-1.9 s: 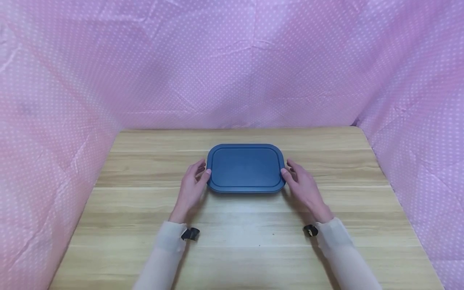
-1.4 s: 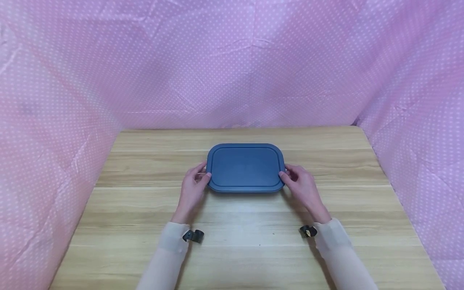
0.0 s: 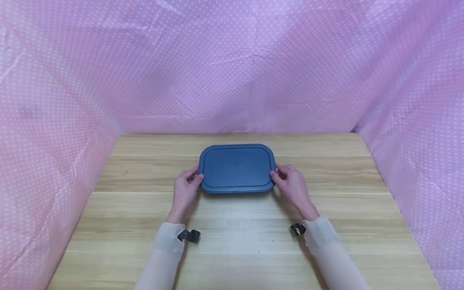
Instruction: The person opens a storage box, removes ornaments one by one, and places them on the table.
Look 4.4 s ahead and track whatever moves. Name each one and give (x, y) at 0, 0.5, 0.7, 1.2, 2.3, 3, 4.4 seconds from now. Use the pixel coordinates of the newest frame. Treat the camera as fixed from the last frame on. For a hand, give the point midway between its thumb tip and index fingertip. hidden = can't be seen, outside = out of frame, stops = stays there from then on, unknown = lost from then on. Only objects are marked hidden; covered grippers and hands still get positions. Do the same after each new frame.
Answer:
blue box lid: (237, 168) (238, 167) (236, 166) (230, 167) (195, 172) (172, 179) (155, 193)
left hand: (197, 171) (197, 170) (195, 170) (185, 170) (148, 174) (126, 180) (113, 195)
right hand: (273, 169) (275, 167) (275, 166) (269, 166) (236, 176) (210, 185) (185, 201)

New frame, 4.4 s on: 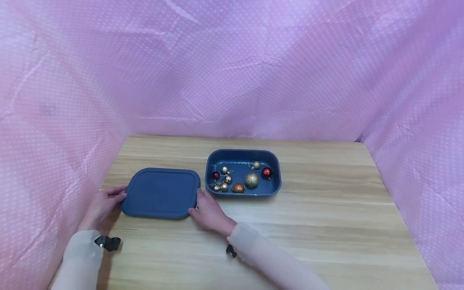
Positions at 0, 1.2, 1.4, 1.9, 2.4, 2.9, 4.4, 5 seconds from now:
left hand: (120, 193) (116, 193) (130, 187) (172, 183) (205, 178) (214, 174) (219, 174) unknown
right hand: (191, 201) (198, 205) (204, 204) (228, 194) (257, 185) (276, 179) (284, 170) (272, 171)

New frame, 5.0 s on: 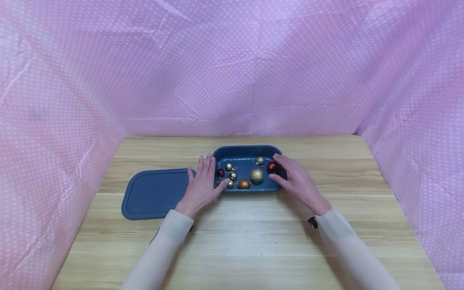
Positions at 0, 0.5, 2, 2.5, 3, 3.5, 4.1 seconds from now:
large gold glitter ornament: (257, 176) (257, 176) (260, 172) (267, 170) (279, 169) (295, 169) (305, 172)
right hand: (271, 167) (258, 173) (259, 172) (266, 170) (280, 170) (296, 171) (309, 173)

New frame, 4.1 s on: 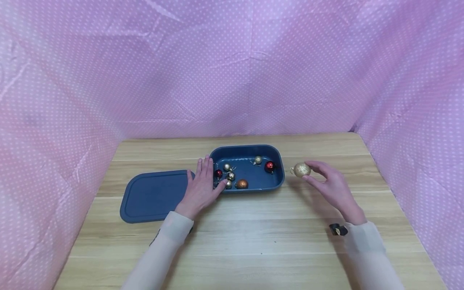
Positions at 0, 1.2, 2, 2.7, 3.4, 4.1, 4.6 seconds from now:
large gold glitter ornament: (302, 170) (300, 176) (299, 178) stops
right hand: (306, 172) (303, 176) (303, 177) (301, 174) (274, 174) (247, 177) (241, 179)

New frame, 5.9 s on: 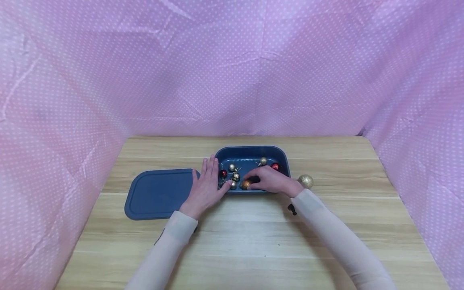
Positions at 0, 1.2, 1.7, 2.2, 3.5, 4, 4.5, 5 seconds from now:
orange glitter ornament: (246, 184) (255, 177) (262, 174) (276, 171) (324, 171) (331, 176) (326, 179) (323, 183)
right hand: (243, 185) (252, 177) (261, 176) (275, 172) (326, 172) (333, 177) (328, 181) (326, 184)

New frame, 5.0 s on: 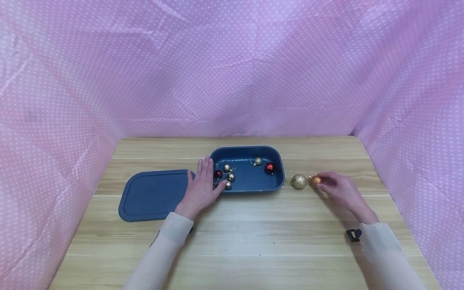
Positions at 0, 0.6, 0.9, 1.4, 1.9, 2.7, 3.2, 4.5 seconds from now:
right hand: (318, 183) (317, 183) (317, 184) (319, 181) (314, 173) (272, 173) (245, 172) (225, 174)

